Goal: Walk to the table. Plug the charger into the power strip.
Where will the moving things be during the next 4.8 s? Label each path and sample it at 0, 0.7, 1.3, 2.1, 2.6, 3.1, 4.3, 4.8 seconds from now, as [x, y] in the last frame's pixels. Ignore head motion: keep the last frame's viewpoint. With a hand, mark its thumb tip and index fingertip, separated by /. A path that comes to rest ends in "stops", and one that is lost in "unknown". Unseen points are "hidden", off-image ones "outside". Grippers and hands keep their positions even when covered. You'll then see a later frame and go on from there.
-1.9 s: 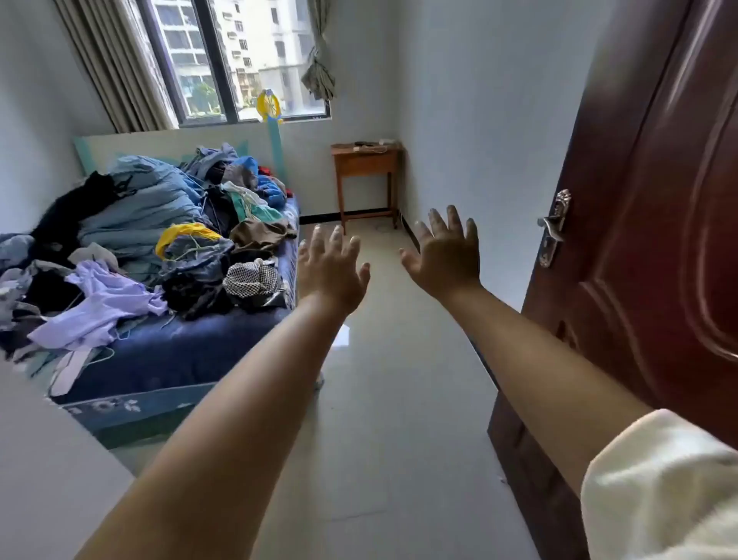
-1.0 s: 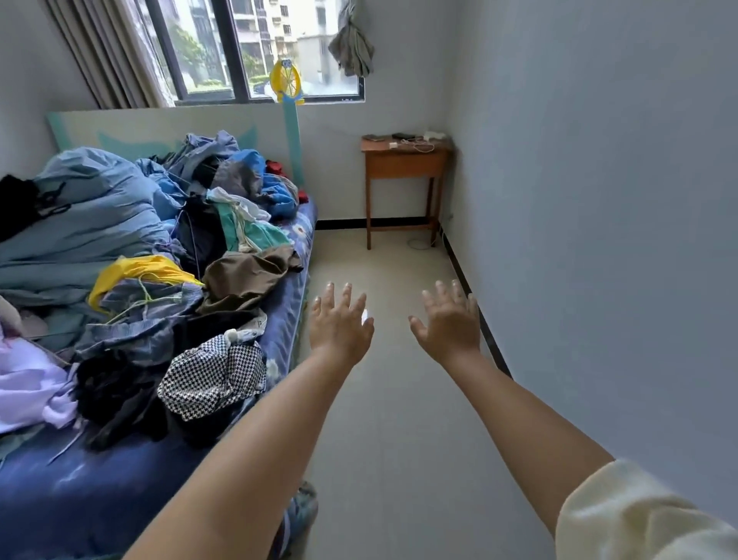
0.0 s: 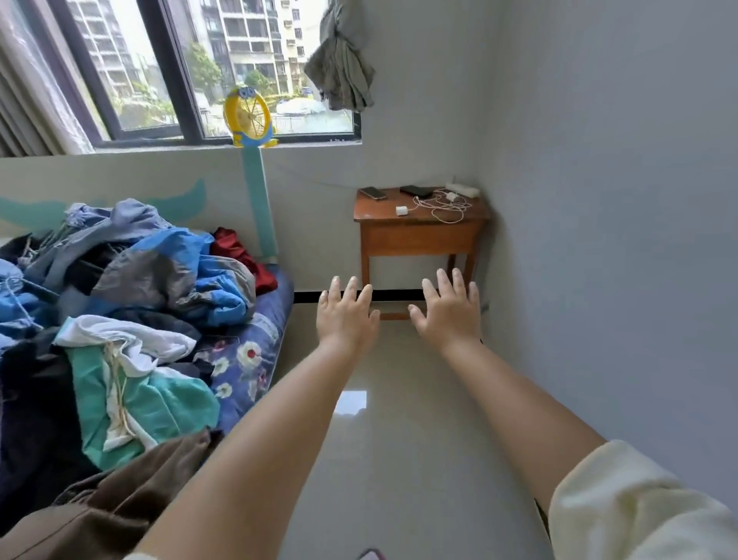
small white charger: [451, 196] [451, 196] [451, 196] [447, 197] [447, 196] [453, 183] [457, 175] [454, 173]
left hand: [375, 307]/[366, 279] [385, 199]/[380, 189] [392, 195]/[390, 189] [414, 202]/[413, 199] [426, 195]/[424, 191] [428, 196]/[425, 193] stops
right hand: [412, 306]/[426, 279] [410, 200]/[419, 190] [415, 201]/[422, 196] [445, 199]/[446, 197] [443, 199]/[443, 196] [450, 190]/[450, 185] [456, 179]/[460, 175] [453, 177]/[457, 175]

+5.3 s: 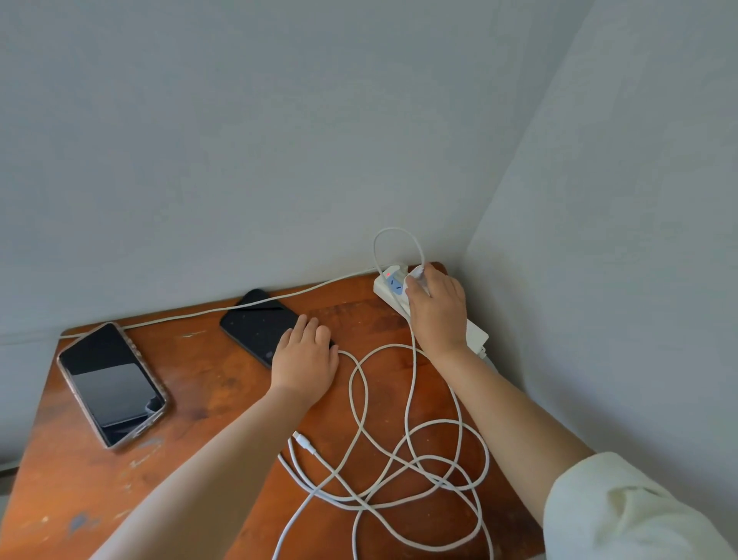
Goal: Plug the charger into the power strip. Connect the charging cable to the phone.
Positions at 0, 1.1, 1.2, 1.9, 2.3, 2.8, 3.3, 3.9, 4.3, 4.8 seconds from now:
left hand: [336, 340]/[325, 324] [336, 339]/[323, 323] [336, 339]/[323, 323] [334, 343]/[323, 324] [333, 343]/[323, 324] [322, 355]/[316, 325] [197, 472]/[204, 426] [185, 488]/[191, 437] stops
right hand: [417, 306]/[412, 287] [406, 318]/[411, 291] [408, 317]/[414, 292] [411, 314]/[415, 294] [414, 317]/[418, 295] [416, 301]/[415, 278] [345, 463]/[335, 445] [332, 488]/[342, 450] [341, 505]/[354, 477] [346, 523]/[356, 504]

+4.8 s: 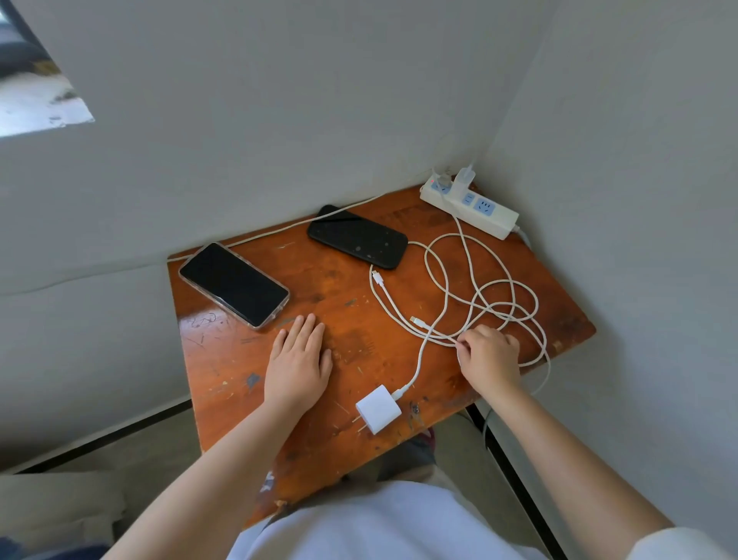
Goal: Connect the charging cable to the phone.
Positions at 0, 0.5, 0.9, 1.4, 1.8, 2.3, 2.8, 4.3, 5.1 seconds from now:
black smartphone: [357, 238] [357, 238] [357, 238] [357, 238] [360, 239] [356, 245] [357, 252] [357, 261] [357, 265]
white charging cable: [400, 315] [400, 315] [388, 295] [413, 277] [430, 260] [422, 267] [418, 266] [417, 274] [419, 275]
left hand: [330, 341]/[320, 312] [330, 341]/[320, 311] [331, 343]/[321, 312] [338, 306]/[330, 277] [381, 260]/[389, 213] [379, 273]/[392, 224] [380, 279]/[387, 226] [383, 290]/[383, 236] [384, 293]/[384, 239]
right hand: [459, 338]/[459, 330] [419, 350]/[412, 332] [384, 294]/[388, 280] [413, 273]/[408, 263] [428, 245]/[424, 241] [426, 277]/[425, 265] [424, 274]/[424, 264] [422, 272]/[424, 272] [427, 261]/[424, 273]

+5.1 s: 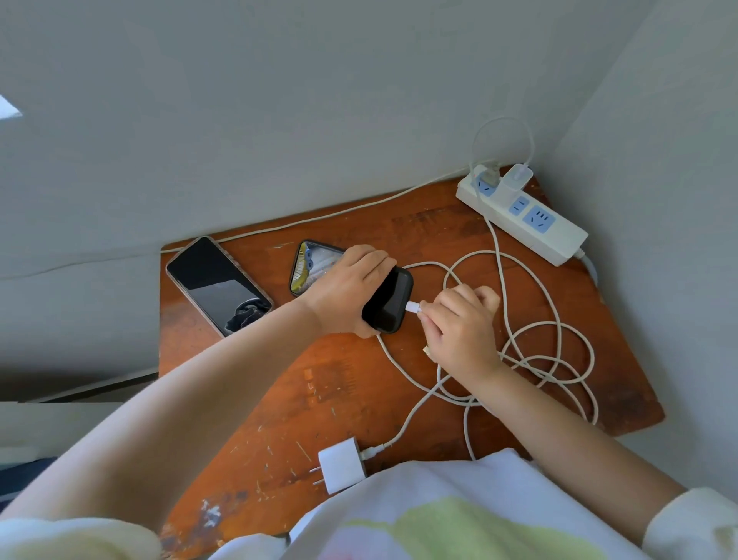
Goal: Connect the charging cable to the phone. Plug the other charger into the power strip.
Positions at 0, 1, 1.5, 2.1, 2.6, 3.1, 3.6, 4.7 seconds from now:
black smartphone: [352, 285] [317, 274] [321, 257] stops
large square white charger: [341, 465] [341, 465] [341, 465] [341, 465] [341, 465] [353, 452] [529, 313] [563, 221]
white charging cable: [423, 312] [497, 278] stops
white charging cable: [436, 389] [436, 389] [436, 389] [436, 389] [436, 389] [436, 389] [466, 393] [475, 396]
left hand: [379, 325]/[390, 257] [339, 292]/[357, 273] [326, 291]/[368, 269] [324, 365]/[317, 322] [324, 364]/[315, 322] [321, 369]/[315, 325] [392, 350]/[399, 302] [459, 269]/[445, 235]
right hand: [433, 299]/[430, 311] [396, 312]/[396, 281] [387, 295]/[394, 258] [389, 296]/[395, 261] [413, 338]/[414, 315] [368, 478]/[353, 430] [531, 343]/[549, 300] [562, 236]/[566, 201]

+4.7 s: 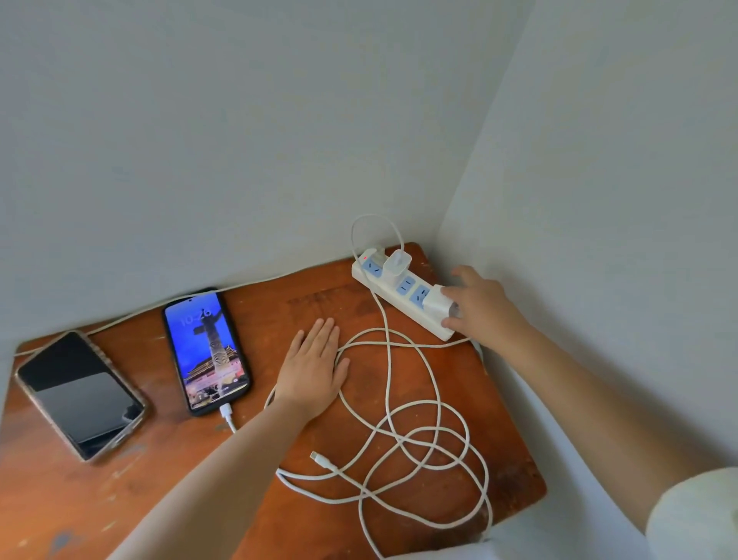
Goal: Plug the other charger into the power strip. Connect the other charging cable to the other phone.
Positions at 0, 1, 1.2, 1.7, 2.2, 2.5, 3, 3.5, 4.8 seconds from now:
large square white charger: [438, 301] [434, 281] [432, 281] [429, 284] [426, 280] [428, 283] [426, 283] [427, 280] [424, 288]
white charging cable: [364, 491] [364, 491] [364, 491] [364, 491] [364, 491] [364, 491] [364, 491] [364, 491] [335, 471]
left hand: [349, 350]/[337, 315] [349, 350]/[337, 315] [349, 350]/[337, 315] [349, 351]/[338, 316] [348, 351]/[337, 315] [348, 350]/[337, 315] [348, 350]/[336, 315] [347, 350]/[336, 316] [205, 499]/[216, 442]
right hand: [439, 316]/[441, 282] [434, 270]/[434, 255] [441, 277]/[442, 267] [429, 315]/[429, 281] [422, 301]/[423, 271] [450, 323]/[442, 297] [426, 308]/[428, 281] [430, 318]/[430, 288] [328, 493]/[323, 474]

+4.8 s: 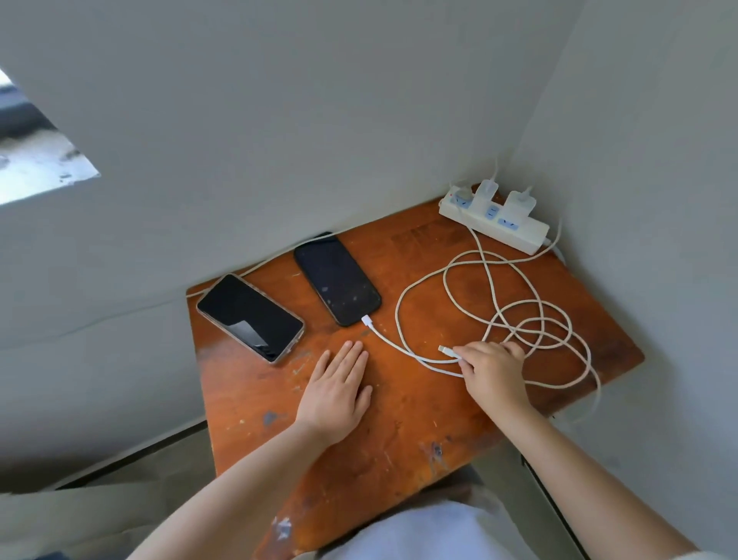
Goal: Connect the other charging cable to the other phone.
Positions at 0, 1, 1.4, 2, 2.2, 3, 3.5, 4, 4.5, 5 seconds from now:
smartphone in clear case: [250, 318] [252, 319] [264, 349] [274, 360] [275, 363] [285, 373] [284, 376] [275, 323] [270, 319] [270, 319]
white charging cable: [464, 359] [351, 348] [344, 357] [352, 365] [352, 365] [362, 377] [357, 391] [349, 379] [342, 382] [342, 382]
left hand: [373, 379]/[368, 341] [263, 357]/[294, 299] [297, 378]/[300, 309] [312, 389]/[308, 318] [315, 391]/[309, 320] [325, 399]/[322, 328] [320, 408]/[327, 337] [277, 358]/[316, 310] [280, 368]/[307, 303] [258, 370]/[226, 344]
right hand: [465, 371]/[460, 355] [337, 338]/[338, 325] [341, 370]/[337, 358] [353, 380]/[348, 366] [353, 380]/[348, 368] [364, 386]/[362, 380] [358, 402]/[355, 396] [349, 385]/[350, 367] [349, 407]/[355, 370] [342, 395]/[349, 357]

